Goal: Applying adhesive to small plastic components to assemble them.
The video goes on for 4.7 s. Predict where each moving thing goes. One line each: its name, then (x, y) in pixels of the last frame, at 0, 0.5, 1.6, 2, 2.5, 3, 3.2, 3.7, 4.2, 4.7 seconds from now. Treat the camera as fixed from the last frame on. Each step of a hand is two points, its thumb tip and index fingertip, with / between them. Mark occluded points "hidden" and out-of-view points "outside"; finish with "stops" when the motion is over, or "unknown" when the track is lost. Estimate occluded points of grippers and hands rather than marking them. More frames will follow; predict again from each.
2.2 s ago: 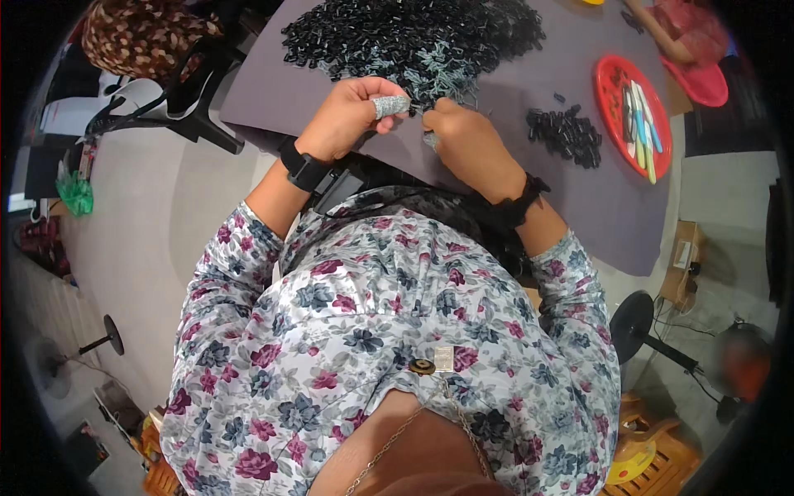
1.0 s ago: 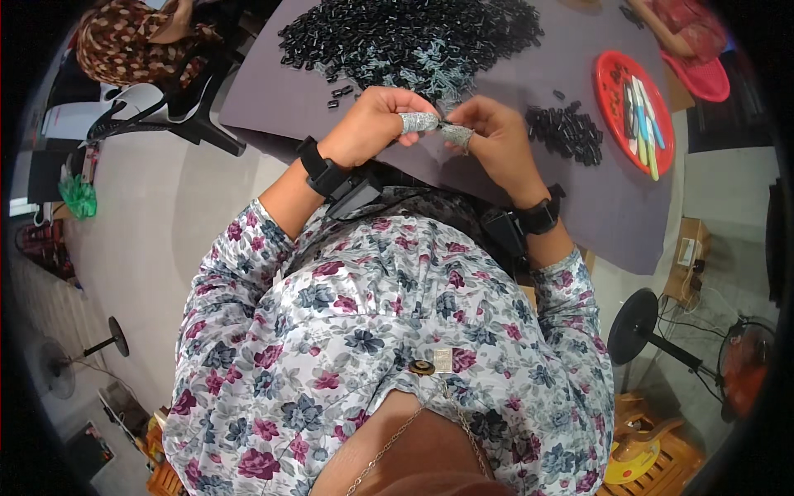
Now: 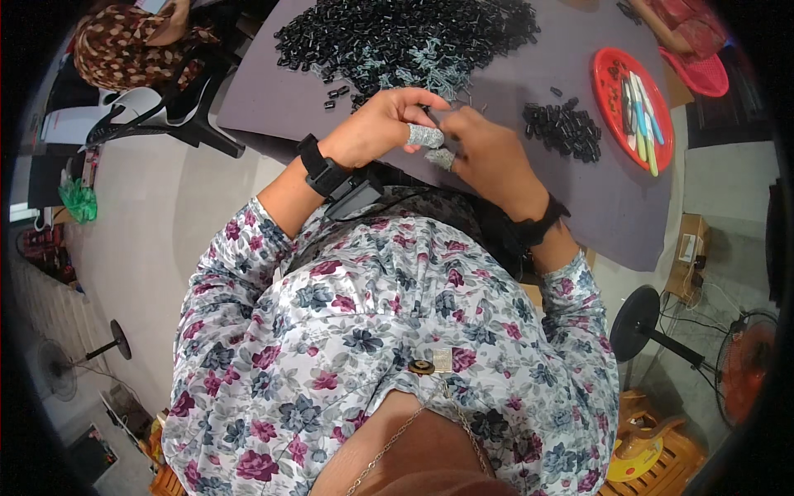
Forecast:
left hand: (421, 136)/(446, 111) (422, 160)/(464, 136) (346, 109)/(356, 96) (340, 112)/(354, 94) (339, 126)/(362, 103) (351, 128)/(361, 107) (348, 125)/(361, 107) (347, 123)/(355, 111) (360, 114)/(376, 101) (344, 110)/(358, 93)
right hand: (447, 153)/(447, 132) (433, 172)/(450, 160) (493, 127)/(486, 112) (507, 126)/(494, 102) (500, 129)/(497, 114) (490, 127)/(488, 113) (474, 130)/(470, 120) (439, 132)/(428, 120) (451, 134)/(433, 118) (447, 134)/(435, 120)

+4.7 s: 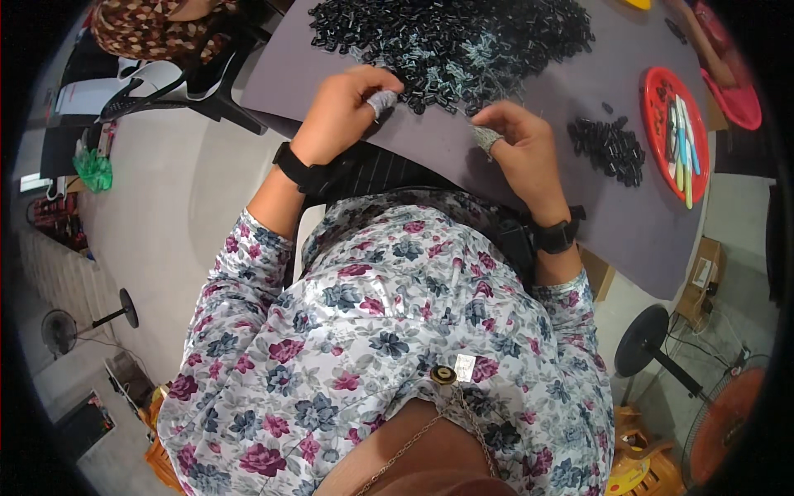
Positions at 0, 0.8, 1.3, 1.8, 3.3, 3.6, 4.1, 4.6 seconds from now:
small black plastic piece: hidden (433, 118) (455, 128) (462, 129) (448, 114) (447, 114) (457, 124) (461, 131)
left hand: (382, 101)/(397, 85) (408, 122)/(427, 113) (435, 130)/(453, 122) (443, 135)/(459, 131) (430, 112)/(443, 107) (430, 112)/(443, 108) (439, 123)/(454, 119) (438, 130)/(456, 114)
right hand: (487, 138)/(476, 122) (470, 136)/(460, 122) (467, 138)/(461, 124) (473, 144)/(462, 118) (502, 126)/(490, 107) (494, 123)/(488, 106) (478, 127)/(468, 116) (479, 136)/(466, 126)

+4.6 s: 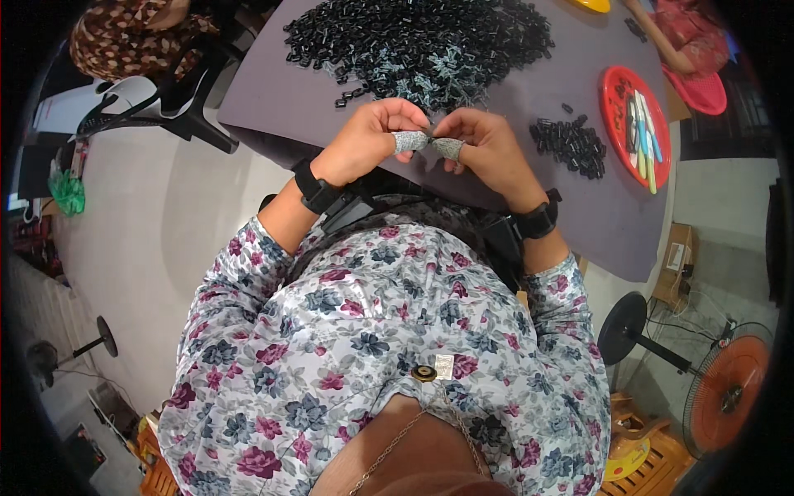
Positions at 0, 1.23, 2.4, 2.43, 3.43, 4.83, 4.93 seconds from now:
small black plastic piece: (431, 140) (435, 146) (428, 169) (428, 169) (442, 153) hidden hidden
left hand: (408, 141)/(426, 125) (420, 141)/(435, 122) (419, 158)/(442, 133) (419, 160)/(442, 135) (422, 150)/(446, 122) (356, 118)/(365, 106) (351, 122)/(367, 108)
right hand: (447, 144)/(435, 136) (444, 156)/(430, 138) (438, 172)/(420, 160) (439, 173)/(421, 161) (441, 163)/(443, 140) (440, 122)/(435, 118) (437, 120)/(433, 117)

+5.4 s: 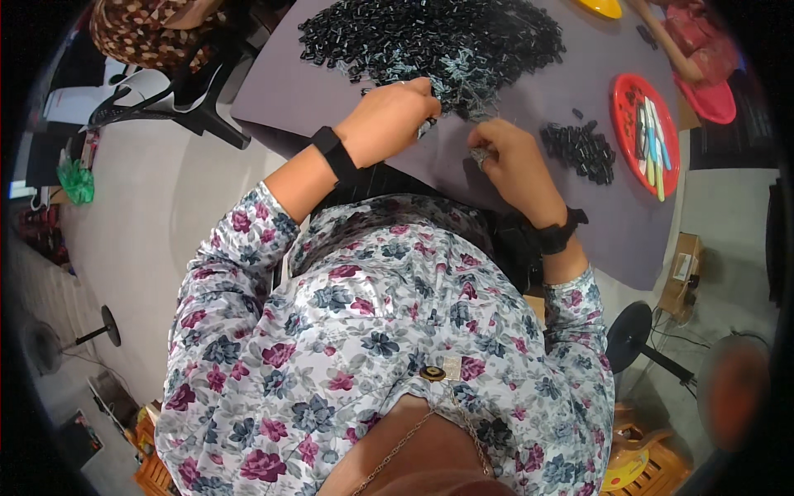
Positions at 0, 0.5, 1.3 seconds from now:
left hand: (410, 122)/(432, 114) (407, 120)/(432, 110) (439, 128)/(455, 120)
right hand: (487, 155)/(477, 141) (482, 152)/(476, 139) (468, 146)/(457, 135)

